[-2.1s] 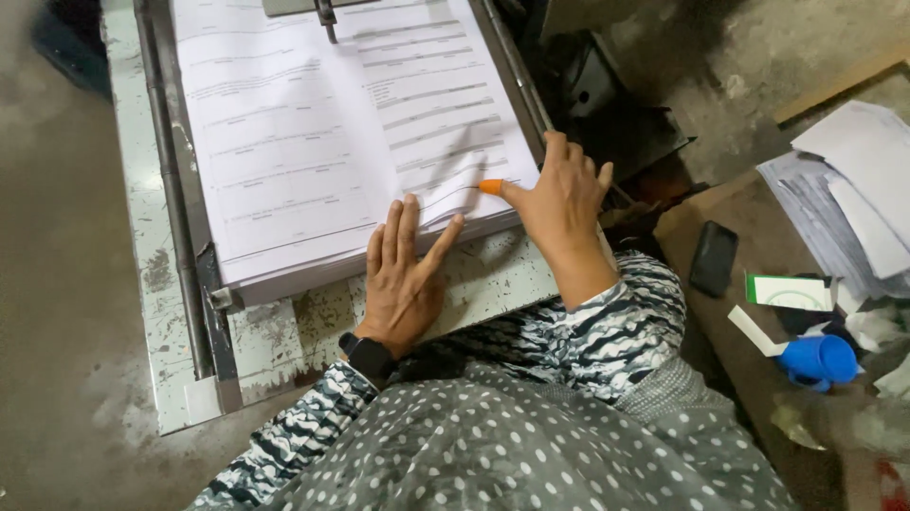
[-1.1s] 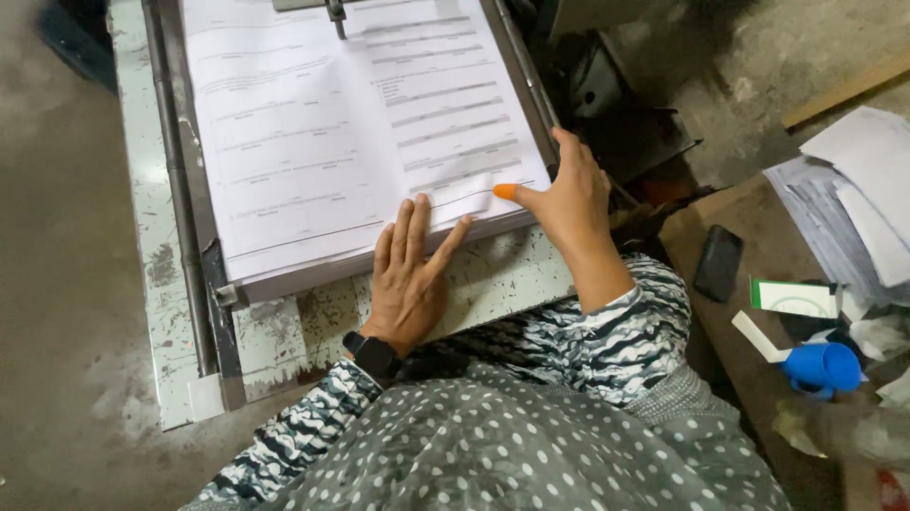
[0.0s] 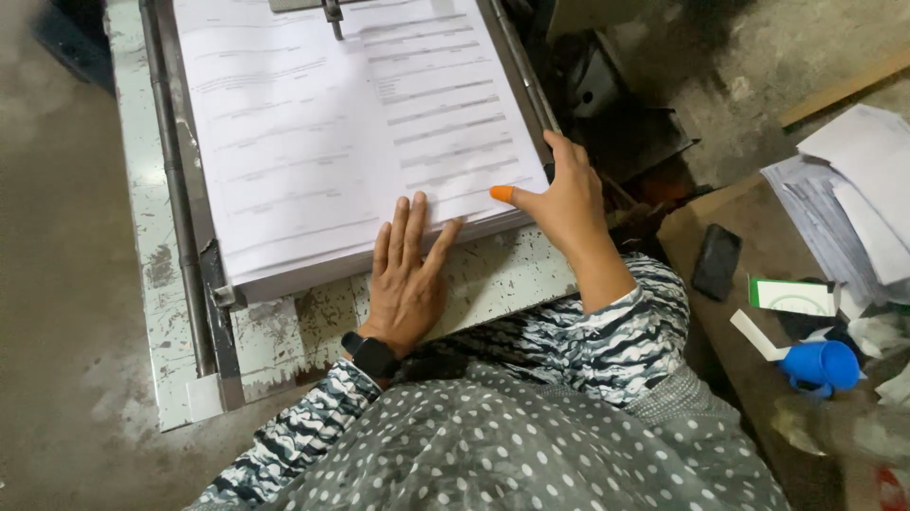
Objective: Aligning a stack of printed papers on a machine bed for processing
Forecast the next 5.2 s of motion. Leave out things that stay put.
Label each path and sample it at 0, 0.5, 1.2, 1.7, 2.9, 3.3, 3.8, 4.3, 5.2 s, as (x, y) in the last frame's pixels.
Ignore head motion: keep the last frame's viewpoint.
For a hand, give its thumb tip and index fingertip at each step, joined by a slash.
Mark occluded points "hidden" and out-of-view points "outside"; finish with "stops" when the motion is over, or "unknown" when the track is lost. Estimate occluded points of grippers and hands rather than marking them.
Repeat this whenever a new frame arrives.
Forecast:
stack of printed white papers: (360, 116) (361, 117) (360, 117) (359, 118) (361, 118) (360, 118) (361, 117) (362, 118) (343, 83)

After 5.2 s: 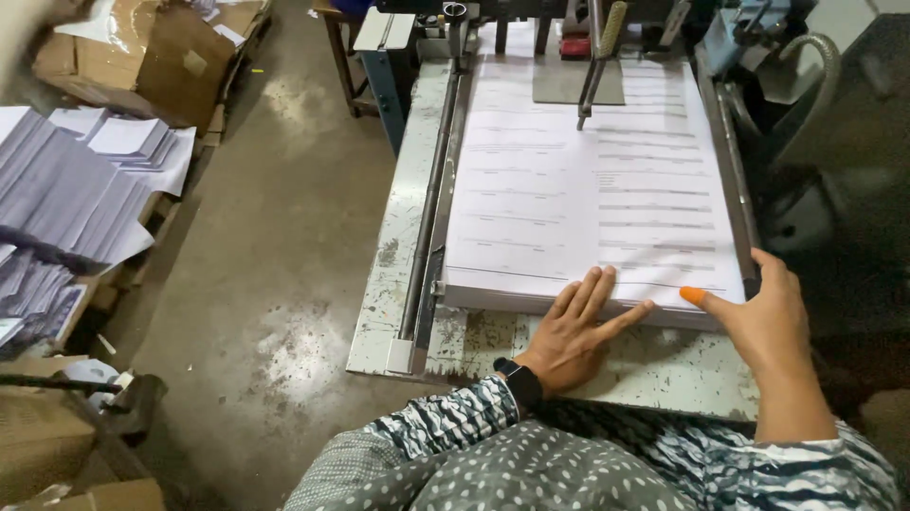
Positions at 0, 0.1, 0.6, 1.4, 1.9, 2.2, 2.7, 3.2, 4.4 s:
left hand: (593, 330)/(645, 306) (594, 333)/(644, 305) (584, 328)/(627, 287) (552, 259)/(534, 269) (553, 265)/(537, 276) (554, 276)/(547, 276) (596, 315)/(636, 282) (607, 325)/(649, 293) (606, 324)/(641, 285)
right hand: (690, 297)/(750, 253) (690, 297)/(750, 252) (677, 295)/(692, 258) (642, 265)/(663, 285) (644, 268)/(665, 290) (649, 272)/(670, 292) (693, 294)/(679, 273) (686, 279)/(757, 239) (698, 285)/(755, 239)

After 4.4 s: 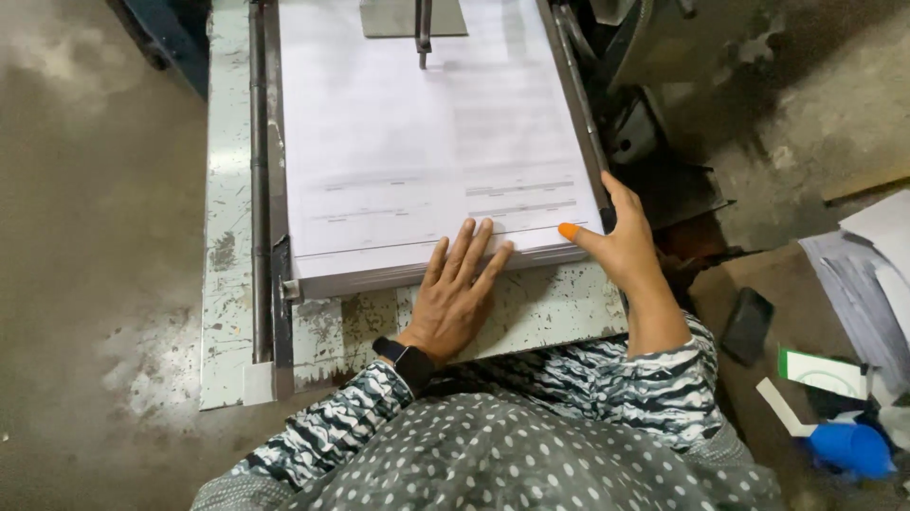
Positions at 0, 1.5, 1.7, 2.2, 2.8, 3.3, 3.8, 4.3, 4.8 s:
stack of printed white papers: (431, 125) (433, 130) (432, 129) (432, 129) (432, 127) (428, 123) (427, 121) (443, 132) (449, 139)
left hand: (486, 289)/(512, 243) (487, 286)/(507, 250) (486, 286)/(508, 248) (486, 286)/(508, 247) (486, 291)/(496, 257) (488, 290)/(499, 261) (485, 291)/(505, 253) (491, 292)/(509, 250) (489, 293)/(513, 247)
right hand: (563, 231)/(606, 174) (567, 231)/(606, 176) (565, 232)/(605, 176) (565, 229)/(605, 175) (374, 141)/(398, 59) (370, 166)/(385, 125) (515, 208)/(553, 143) (564, 221)/(590, 176) (562, 228)/(590, 179)

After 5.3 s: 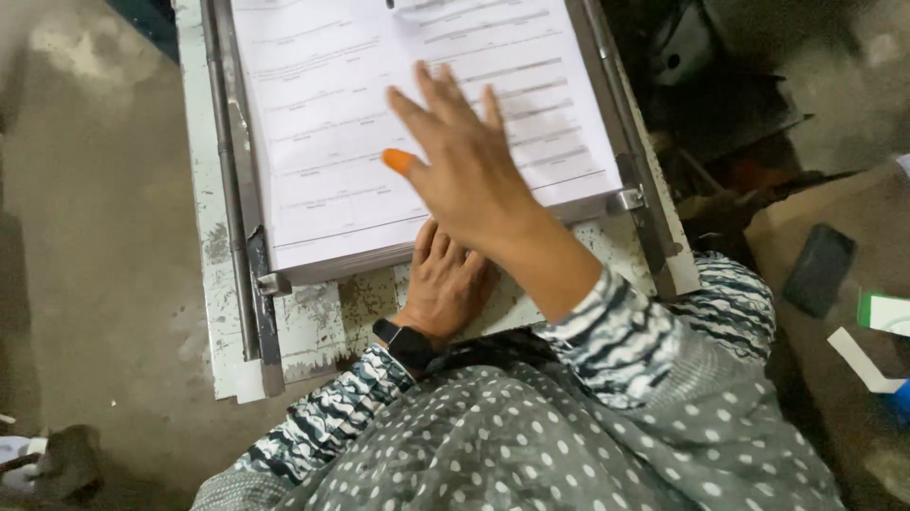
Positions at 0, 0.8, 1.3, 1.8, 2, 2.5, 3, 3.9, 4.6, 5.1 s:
stack of printed white papers: (418, 91) (439, 77) (458, 110) (431, 69) (403, 50) (404, 73) (413, 81) stops
left hand: (488, 253)/(486, 247) (460, 223)/(470, 203) (402, 226)/(411, 210) (448, 216)/(457, 193) (458, 229)/(468, 202) (487, 259)/(504, 215) (489, 262)/(511, 215) (491, 266)/(515, 215) (490, 262)/(513, 211) (498, 263)/(522, 219)

